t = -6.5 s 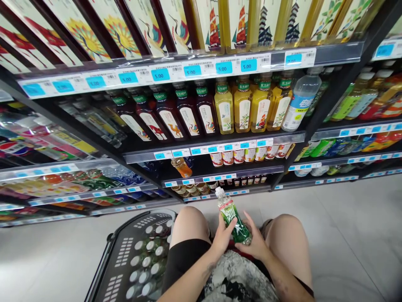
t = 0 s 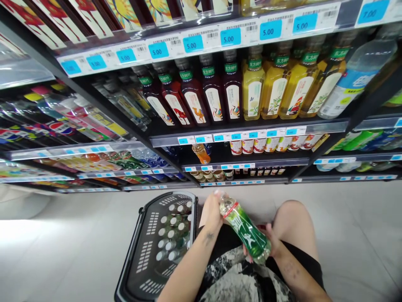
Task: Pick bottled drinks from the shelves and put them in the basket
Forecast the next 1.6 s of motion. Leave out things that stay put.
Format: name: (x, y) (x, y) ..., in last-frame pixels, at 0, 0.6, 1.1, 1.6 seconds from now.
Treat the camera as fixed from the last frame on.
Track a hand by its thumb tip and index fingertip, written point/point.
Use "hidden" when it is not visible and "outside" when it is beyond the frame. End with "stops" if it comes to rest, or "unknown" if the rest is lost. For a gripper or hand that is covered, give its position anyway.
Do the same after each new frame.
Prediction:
green-label tea bottle with white cap: (244, 228) (247, 213) (252, 207) (254, 208)
right hand: (262, 226)/(245, 233) (249, 230)/(247, 220) (258, 213)/(254, 214) (260, 214)/(256, 216)

